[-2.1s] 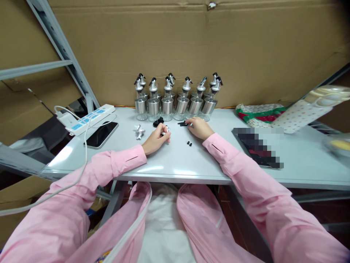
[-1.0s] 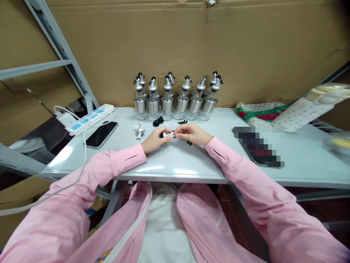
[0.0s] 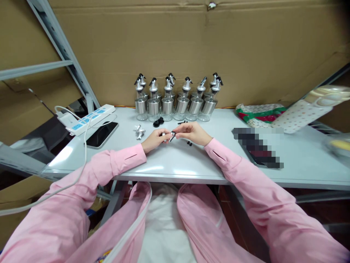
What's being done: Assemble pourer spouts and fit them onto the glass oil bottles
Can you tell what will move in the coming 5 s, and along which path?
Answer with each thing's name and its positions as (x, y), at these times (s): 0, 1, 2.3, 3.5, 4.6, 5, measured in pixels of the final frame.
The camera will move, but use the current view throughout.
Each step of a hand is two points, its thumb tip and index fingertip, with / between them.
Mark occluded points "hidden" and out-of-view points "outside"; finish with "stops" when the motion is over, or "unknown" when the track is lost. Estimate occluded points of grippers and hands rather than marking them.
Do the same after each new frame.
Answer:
left hand: (174, 135)/(172, 139) (175, 136)/(173, 143) (176, 137)/(172, 145) (173, 137)/(169, 144) (176, 148)/(172, 139) (172, 147)/(172, 135)
right hand: (176, 137)/(174, 133) (173, 143)/(174, 138) (176, 143)/(174, 138) (172, 144)/(171, 139) (175, 145)/(174, 138) (176, 145)/(173, 137)

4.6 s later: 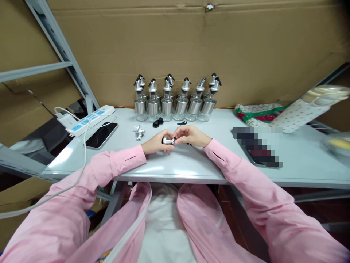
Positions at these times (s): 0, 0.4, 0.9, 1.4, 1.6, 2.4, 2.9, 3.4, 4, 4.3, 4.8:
silver pourer spout with black stopper: (168, 141) (167, 140) (169, 137) (167, 136) (167, 136) (178, 117) (187, 108) (196, 111) (203, 101) (188, 107) (185, 115)
black spout lever: (174, 140) (174, 138) (175, 136) (171, 136) (173, 135) (185, 117) (194, 108) (199, 103) (207, 91) (186, 99) (186, 106)
glass oil bottle with steel sleeve: (156, 101) (156, 101) (156, 101) (156, 101) (156, 101) (155, 98) (155, 83) (177, 123) (180, 141) (177, 143) (177, 144)
left hand: (176, 148)/(172, 139) (171, 147)/(171, 136) (175, 149)/(172, 134) (175, 141)/(171, 139) (176, 142)/(172, 137) (158, 79)/(158, 75) (157, 59)/(156, 46) (187, 94)/(173, 93) (189, 132)/(177, 111) (189, 132)/(180, 110) (186, 137)/(186, 115)
right hand: (175, 145)/(174, 138) (175, 145)/(172, 138) (175, 140)/(176, 136) (174, 139)/(174, 135) (175, 137)/(175, 134) (183, 118)/(185, 119) (190, 112)/(191, 113) (205, 105)/(207, 110) (209, 91)/(201, 95) (193, 98)/(188, 104) (199, 103)/(189, 113)

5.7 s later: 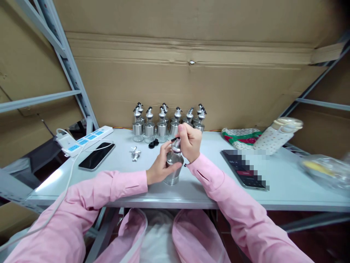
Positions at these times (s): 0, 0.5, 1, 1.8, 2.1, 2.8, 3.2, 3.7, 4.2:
silver pourer spout with black stopper: (177, 146) (160, 113) (148, 105) (153, 110) stops
black spout lever: (174, 140) (161, 104) (148, 100) (153, 105) stops
glass oil bottle with steel sleeve: (173, 168) (165, 136) (150, 125) (154, 127) stops
silver pourer spout body: (136, 155) (136, 155) (136, 155) (136, 155) (143, 155) (161, 156) (166, 160) (168, 165) (169, 163)
left hand: (179, 165)/(172, 142) (169, 136)/(163, 127) (154, 121)/(149, 113) (149, 131)/(149, 124) unknown
right hand: (179, 126)/(178, 140) (209, 122)/(201, 121) (206, 122)/(199, 124) (198, 126)/(194, 127) (194, 129)/(189, 131) (184, 135)/(183, 140) (172, 160)/(173, 162) (173, 159)/(173, 160) (181, 164)/(179, 164)

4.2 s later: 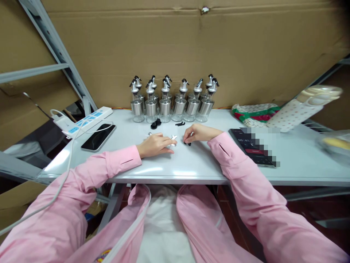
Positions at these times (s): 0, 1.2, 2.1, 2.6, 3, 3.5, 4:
small black spout cap: (185, 142) (177, 135) stops
right hand: (185, 143)/(183, 143) (176, 135)/(179, 134) (177, 137)/(180, 134) (179, 137)/(177, 132) (180, 136)/(177, 132) (180, 136)/(176, 133) (180, 138)/(173, 136)

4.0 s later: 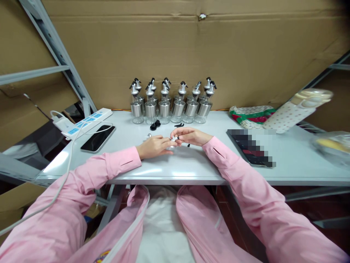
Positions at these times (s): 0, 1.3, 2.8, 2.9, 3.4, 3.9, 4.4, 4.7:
silver pourer spout body: (173, 140) (176, 128) (175, 136) (174, 136) (173, 138) stops
black ribbed rubber stopper: (153, 127) (153, 128) (169, 141) (168, 142) (168, 147) stops
left hand: (173, 153)/(175, 145) (157, 134)/(158, 128) (169, 146)/(170, 137) (170, 147)/(172, 135) (171, 152)/(174, 143) (170, 152)/(173, 145) stops
right hand: (179, 139)/(172, 137) (183, 127)/(178, 124) (181, 133)/(175, 132) (180, 134)/(175, 132) (178, 137)/(172, 136) (175, 138)/(170, 136) stops

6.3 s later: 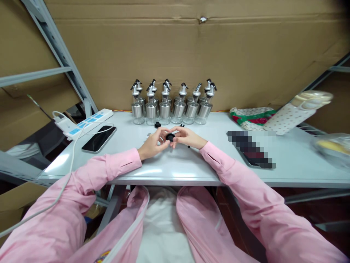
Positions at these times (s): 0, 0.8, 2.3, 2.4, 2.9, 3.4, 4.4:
silver pourer spout body: (171, 135) (171, 141) (169, 134) (169, 136) (170, 138) (167, 139) (164, 138)
black ribbed rubber stopper: (170, 137) (169, 144) (168, 137) (168, 140) (170, 143) (165, 143) hidden
black spout lever: (182, 126) (182, 126) (182, 126) (182, 126) (182, 126) (182, 130) (173, 137)
left hand: (169, 142)/(171, 133) (171, 148)/(169, 142) (170, 143)/(171, 134) (170, 144)/(172, 136) (171, 147)/(175, 140) (168, 144)/(172, 141) (167, 140)/(166, 137)
right hand: (171, 142)/(169, 135) (172, 149)/(171, 141) (171, 142)/(173, 136) (172, 140)/(173, 136) (185, 123)/(180, 124) (186, 129)/(183, 129) (174, 138)/(173, 138)

